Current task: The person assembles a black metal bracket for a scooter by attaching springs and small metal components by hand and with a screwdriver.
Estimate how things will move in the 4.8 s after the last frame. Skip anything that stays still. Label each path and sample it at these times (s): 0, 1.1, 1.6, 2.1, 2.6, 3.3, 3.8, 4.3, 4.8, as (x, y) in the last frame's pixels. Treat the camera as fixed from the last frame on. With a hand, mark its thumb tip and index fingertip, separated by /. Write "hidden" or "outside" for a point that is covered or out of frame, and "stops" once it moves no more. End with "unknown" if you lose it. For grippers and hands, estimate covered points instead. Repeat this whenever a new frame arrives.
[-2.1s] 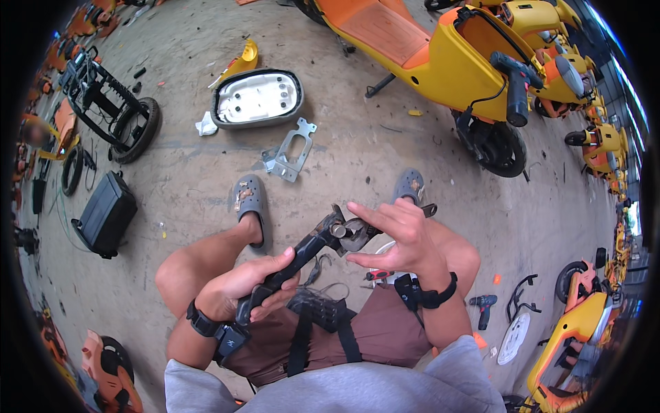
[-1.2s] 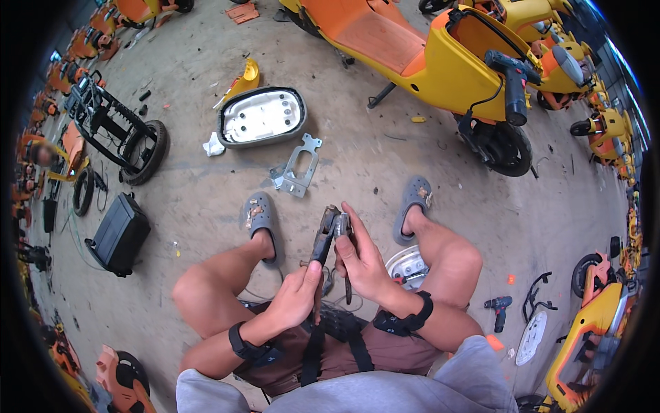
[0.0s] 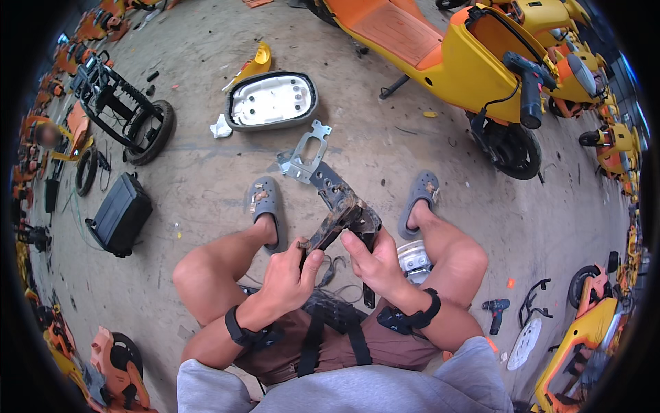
black hinged metal kickstand bracket: (336, 213) (334, 217) (358, 256) (362, 244) (349, 231) (307, 201) (229, 180) (260, 170) (313, 171)
black adjustable wrench: (368, 258) (362, 258) (354, 276) stops
small metal coil spring: hidden hidden (310, 229) (310, 229) (310, 229) (310, 229) (322, 225) (315, 166) (350, 174)
left hand: (321, 251)/(310, 254) (310, 251)/(296, 233) (323, 284)/(311, 263) (328, 274)/(314, 255) (324, 263)/(307, 248) (283, 227)/(297, 236) (237, 207)/(241, 213) (253, 201)/(267, 191) (297, 200)/(319, 196)
right hand: (348, 231)/(346, 231) (354, 242)/(361, 236) (380, 166)/(345, 176) (405, 170)/(382, 175) (414, 194)/(406, 171) (395, 176)/(392, 152) (324, 228)/(333, 228) (318, 174)/(321, 174) (356, 201)/(347, 168)

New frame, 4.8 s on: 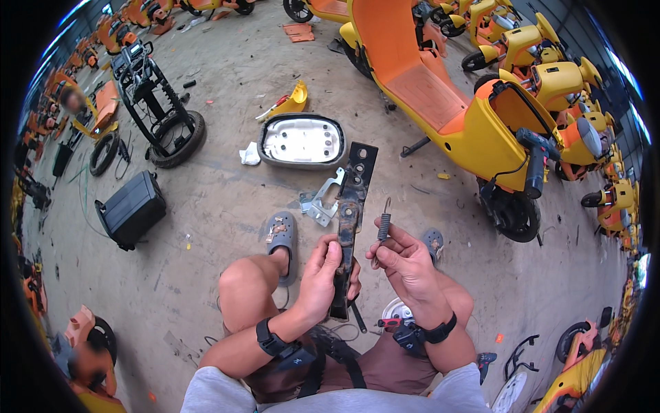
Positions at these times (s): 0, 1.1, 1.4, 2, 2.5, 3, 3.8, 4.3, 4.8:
black hinged metal kickstand bracket: (349, 219) (361, 229) (360, 232) (364, 234) (362, 253) (366, 291) (339, 250) (344, 255) (344, 260)
small metal coil spring: (384, 227) (377, 247) (375, 248) (375, 245) (367, 275) (370, 310) (353, 272) (347, 273) (346, 277)
left hand: (332, 241)/(348, 240) (352, 248)/(358, 247) (347, 247)/(355, 247) (366, 264)/(359, 252) (349, 276)/(353, 273) (354, 303)/(363, 306) (338, 275)/(342, 268) (352, 284)/(344, 272) (353, 287)/(342, 277)
right hand: (382, 249)/(376, 220) (375, 249)/(371, 235) (373, 250)/(371, 237) (371, 245)/(385, 212) (416, 218)/(414, 196) (367, 239)/(353, 237) (372, 265)/(369, 252) (359, 269)/(362, 247) (356, 273)/(354, 244)

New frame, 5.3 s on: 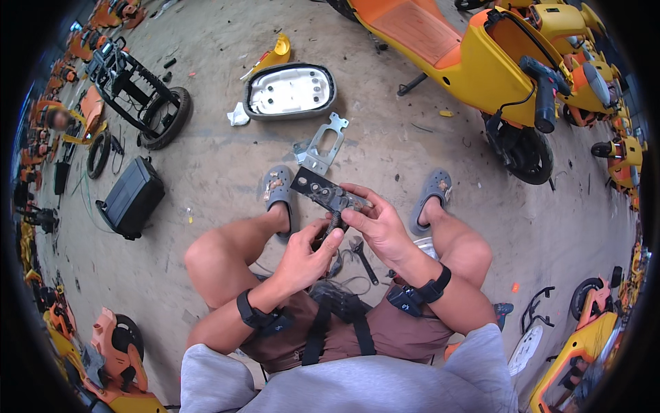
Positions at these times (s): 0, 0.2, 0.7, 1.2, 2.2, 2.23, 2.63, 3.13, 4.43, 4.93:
black hinged metal kickstand bracket: (331, 204) (335, 210) (351, 234) (354, 250) (358, 214) (359, 213) (364, 198) (365, 191) (339, 203) (325, 226)
left hand: (339, 230)/(338, 230) (345, 237)/(341, 242) (343, 249)/(334, 196) (351, 264)/(331, 225) (333, 231)/(312, 188) (339, 235)/(324, 197) (361, 219)/(365, 220) (356, 215)/(353, 217) (336, 209)/(333, 214) (323, 210)/(321, 239)
right hand: (346, 211)/(341, 186) (343, 215)/(339, 192) (347, 230)/(343, 207) (348, 237)/(345, 220) (354, 228)/(359, 195) (357, 228)/(362, 194) (364, 215)/(368, 180) (373, 219)/(377, 171) (408, 343)/(406, 343) (398, 355)/(406, 352)

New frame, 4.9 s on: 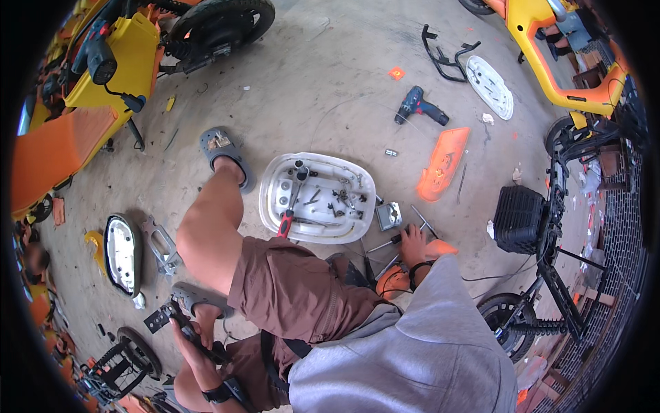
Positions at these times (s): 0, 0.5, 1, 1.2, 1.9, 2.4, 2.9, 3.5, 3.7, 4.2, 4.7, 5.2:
black hinged metal kickstand bracket: (179, 320) (205, 268) (231, 244) (223, 227) (223, 244) (223, 246) (234, 248) (235, 252) (236, 251) (217, 239) (205, 251) (202, 247)
black and red handled screwdriver: hidden hidden hidden hidden hidden hidden hidden hidden hidden hidden (367, 188) (128, 242)
left hand: (165, 320)/(190, 326) (206, 268)/(216, 276) (228, 249)/(241, 248) (213, 237)/(227, 227) (215, 245)/(226, 241) (220, 246)/(236, 247) (230, 247)/(247, 250) (236, 252)/(237, 258) (248, 254)/(240, 257) (228, 254)/(218, 251) (192, 261)/(189, 260) (204, 257)/(206, 253)
right hand: (401, 243)/(402, 233) (406, 241)/(412, 233) (408, 224)/(413, 222) (387, 221)/(388, 212) (383, 218)/(382, 212) (372, 212)/(372, 206) (377, 222)/(378, 217) (375, 228)/(376, 224) (381, 228)/(381, 224) (400, 239)/(399, 235) (372, 195)/(372, 192) (138, 240)/(147, 250)

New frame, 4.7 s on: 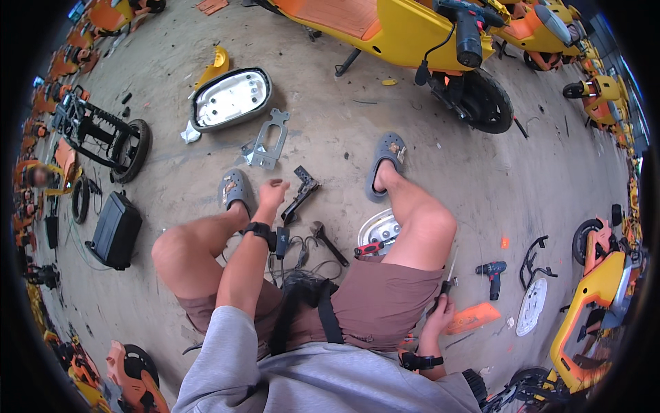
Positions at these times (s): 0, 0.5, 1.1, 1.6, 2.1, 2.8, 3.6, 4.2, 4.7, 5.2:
black and red handled screwdriver: (444, 290) (412, 177) (321, 152) (323, 140) (305, 159) (277, 196) (299, 185) (295, 183) (288, 181) (293, 175)
left hand: (289, 184)/(281, 178) (297, 193)/(301, 193) (312, 192)/(308, 195) (312, 189)/(311, 191) (315, 192)/(313, 190) (291, 176)/(285, 200) (298, 190)/(290, 194) (298, 187)/(288, 189) (288, 186)/(284, 182) (292, 178)/(288, 174)
right hand: (444, 297)/(442, 295) (437, 198)/(411, 198) (334, 142)/(333, 149) (318, 129)/(329, 130) (297, 160)/(304, 154) (279, 203)/(283, 188) (324, 187)/(324, 186) (306, 189)/(314, 180) (305, 187)/(310, 178) (304, 188)/(317, 182)

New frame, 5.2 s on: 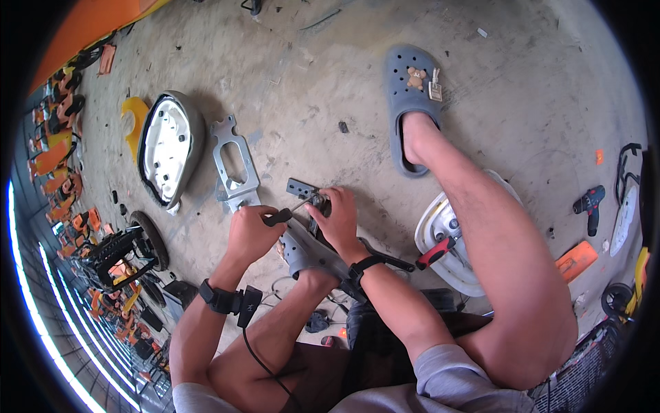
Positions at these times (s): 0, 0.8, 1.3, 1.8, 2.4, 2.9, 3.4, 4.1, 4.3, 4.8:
black hinged metal kickstand bracket: (312, 201) (314, 203) (313, 200) (312, 219) (304, 208) stops
black and red handled screwdriver: (282, 216) (287, 213) (294, 198) (304, 193) (289, 193) (289, 194) (288, 184) (279, 176) (277, 173) (282, 171)
left hand: (281, 226)/(275, 214) (290, 222)/(283, 210) (288, 204)/(284, 199) (283, 193)/(281, 192) (281, 205)/(275, 194) (269, 184)/(275, 180) (274, 156)/(276, 153) (266, 145)/(272, 144) (265, 141)/(271, 141) (270, 138)/(275, 137)
right hand: (311, 207)/(323, 189) (308, 210)/(326, 191) (309, 203)/(324, 188) (309, 201)/(310, 182) (303, 196)/(303, 190) (308, 196)/(303, 186) (301, 186)/(295, 167) (288, 183)/(289, 171) (285, 183)/(289, 169) (287, 182)/(291, 165)

